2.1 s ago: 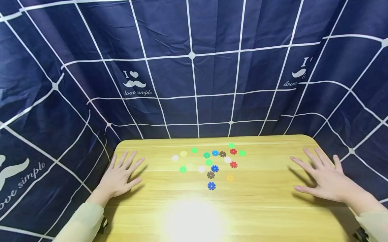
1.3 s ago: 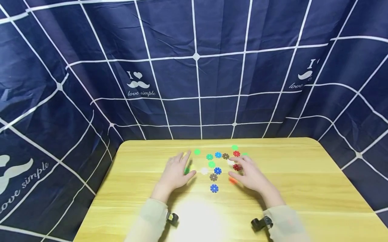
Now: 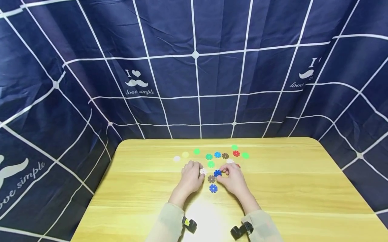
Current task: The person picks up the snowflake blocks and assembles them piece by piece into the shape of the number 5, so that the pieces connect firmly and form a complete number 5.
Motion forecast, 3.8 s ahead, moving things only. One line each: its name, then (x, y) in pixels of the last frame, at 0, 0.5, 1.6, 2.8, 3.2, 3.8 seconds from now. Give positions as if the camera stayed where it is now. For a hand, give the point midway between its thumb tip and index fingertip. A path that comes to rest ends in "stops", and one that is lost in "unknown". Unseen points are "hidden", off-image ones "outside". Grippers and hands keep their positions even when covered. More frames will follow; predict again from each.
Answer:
white snowflake block: (202, 172) (205, 164) (209, 166) (204, 163) stops
dark blue snowflake block: (218, 173) (220, 166) (215, 167) (210, 164) stops
left hand: (209, 173) (211, 167) (215, 168) (210, 165) stops
right hand: (225, 176) (228, 167) (223, 168) (235, 175) (237, 179) (238, 180)

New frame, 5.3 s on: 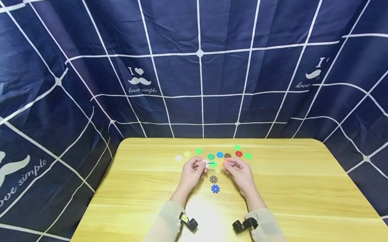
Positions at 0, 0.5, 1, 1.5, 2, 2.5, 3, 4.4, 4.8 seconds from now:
right hand: (230, 163) (227, 162) (227, 162) (226, 163) (225, 163) (225, 164) (224, 164) (241, 164) (245, 166)

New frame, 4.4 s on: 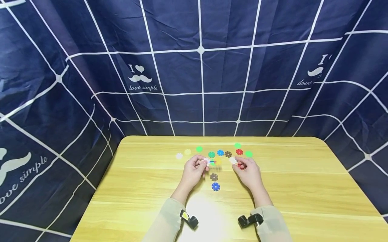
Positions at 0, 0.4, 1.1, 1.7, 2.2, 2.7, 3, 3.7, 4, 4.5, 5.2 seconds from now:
red snowflake block: (241, 165) (241, 165) (242, 168) (242, 168) (233, 161) (228, 161) (226, 162) stops
right hand: (241, 162) (246, 165) (247, 171) (247, 169) (240, 161) (236, 162) (233, 163) (231, 165) (230, 166) (234, 164) (253, 157)

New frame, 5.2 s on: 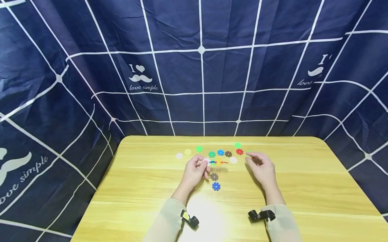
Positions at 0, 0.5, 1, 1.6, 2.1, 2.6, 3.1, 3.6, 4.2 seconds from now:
light green snowflake block: (249, 154) (249, 154) (249, 154) (251, 156) (250, 161) (240, 164) (233, 162) stops
right hand: (253, 157) (258, 154) (256, 153) (256, 155) (258, 157) (248, 161) (242, 161) (240, 162) (239, 162)

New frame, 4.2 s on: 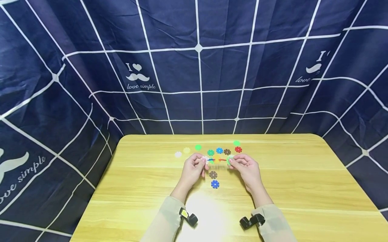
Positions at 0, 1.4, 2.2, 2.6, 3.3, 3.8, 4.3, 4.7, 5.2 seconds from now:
white snowflake block: (205, 159) (206, 161) (212, 169) (205, 159) (204, 157) (205, 158) (206, 160) (208, 161) (210, 163)
dark blue snowflake block: (211, 159) (212, 161) (217, 166) (206, 154) (203, 152) (204, 153) (206, 154) (208, 155) (210, 157)
orange snowflake block: (216, 159) (217, 162) (221, 164) (207, 149) (203, 146) (205, 147) (207, 149) (209, 150) (211, 152)
red snowflake block: (222, 160) (223, 162) (226, 160) (209, 143) (202, 140) (204, 141) (208, 143) (209, 144) (212, 146)
light green snowflake block: (230, 160) (229, 162) (231, 156) (211, 138) (203, 134) (205, 135) (210, 138) (210, 139) (214, 141)
dark blue snowflake block: (215, 184) (215, 184) (215, 184) (215, 184) (215, 184) (221, 173) (223, 163) (221, 162) (217, 164)
left hand: (212, 161) (213, 162) (216, 168) (210, 161) (209, 159) (210, 160) (210, 161) (212, 163) (214, 164)
right hand: (238, 160) (236, 161) (240, 156) (229, 167) (223, 186) (227, 177) (229, 166) (228, 165) (225, 166)

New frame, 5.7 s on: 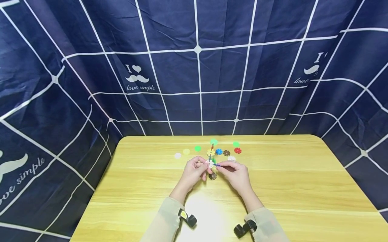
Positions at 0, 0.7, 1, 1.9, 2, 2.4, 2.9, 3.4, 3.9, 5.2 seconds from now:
light green snowflake block: (214, 142) (215, 143) (215, 143) (215, 143) (213, 141) (207, 136) (208, 138) stops
brown snowflake block: (213, 176) (213, 176) (213, 176) (213, 176) (213, 176) (213, 176) (213, 175) (215, 175) (216, 175) (221, 164)
right hand: (223, 167) (223, 168) (222, 168) (222, 168) (222, 168) (220, 172) (219, 175) (220, 177) (222, 176) (229, 164)

